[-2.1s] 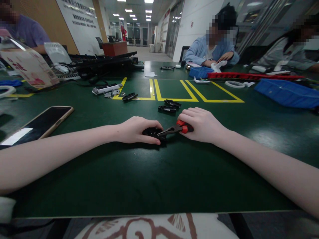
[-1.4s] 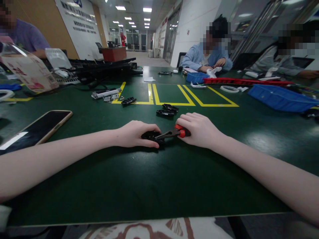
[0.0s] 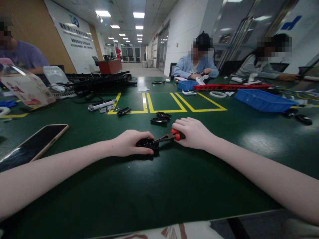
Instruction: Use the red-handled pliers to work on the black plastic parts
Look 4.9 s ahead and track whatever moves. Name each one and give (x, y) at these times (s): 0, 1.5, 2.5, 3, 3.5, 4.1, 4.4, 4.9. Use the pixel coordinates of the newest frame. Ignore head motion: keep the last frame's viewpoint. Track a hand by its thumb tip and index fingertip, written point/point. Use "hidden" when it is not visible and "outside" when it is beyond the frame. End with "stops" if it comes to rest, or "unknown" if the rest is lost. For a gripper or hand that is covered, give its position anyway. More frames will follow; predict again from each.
left hand: (153, 153)/(154, 143) (149, 151)/(158, 131) (150, 155)/(158, 124) (150, 155)/(160, 125) (151, 155)/(159, 125) (152, 158)/(160, 132) (152, 156)/(160, 130) (154, 160)/(156, 136)

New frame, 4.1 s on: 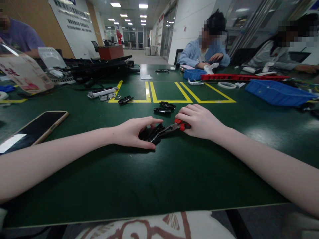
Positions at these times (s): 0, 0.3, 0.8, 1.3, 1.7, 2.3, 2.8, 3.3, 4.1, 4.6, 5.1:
red-handled pliers: (175, 126) (175, 127) (177, 124) (172, 129) (170, 128) stops
left hand: (155, 148)/(164, 122) (155, 146)/(164, 120) (158, 150)/(159, 126) (158, 147)/(159, 126) (159, 146)/(157, 122) (160, 147)/(156, 126) (158, 148)/(155, 128) (159, 147)/(154, 129) (159, 149)/(155, 131) (157, 149)/(154, 134) (156, 148)/(153, 135)
right hand: (180, 125)/(177, 120) (180, 125)/(176, 121) (180, 126)/(178, 123) (170, 134)/(174, 125) (168, 131)/(174, 125) (166, 132)/(174, 127) stops

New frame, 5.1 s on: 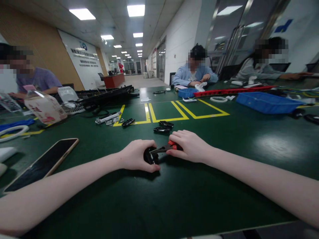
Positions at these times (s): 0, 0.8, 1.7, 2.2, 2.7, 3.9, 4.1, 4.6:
left hand: (158, 168)/(154, 154) (161, 168)/(155, 158) (161, 173)/(157, 149) (162, 176)/(160, 151) (163, 174)/(159, 154) (163, 175)/(160, 154) (163, 175)/(160, 152) (162, 170)/(159, 151)
right hand: (166, 152)/(173, 146) (177, 145)/(173, 141) (169, 152)/(173, 142) (167, 154)/(172, 145) (172, 151)/(173, 147) (170, 151)/(171, 149) (169, 151)/(171, 149) (165, 152)/(169, 145)

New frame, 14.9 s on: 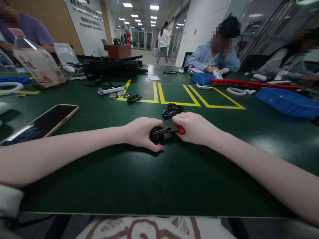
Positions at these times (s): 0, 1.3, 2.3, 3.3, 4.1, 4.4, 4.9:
right hand: (177, 130)/(177, 129) (179, 129)/(179, 128) (176, 131)/(176, 128) (167, 135)/(174, 129) stops

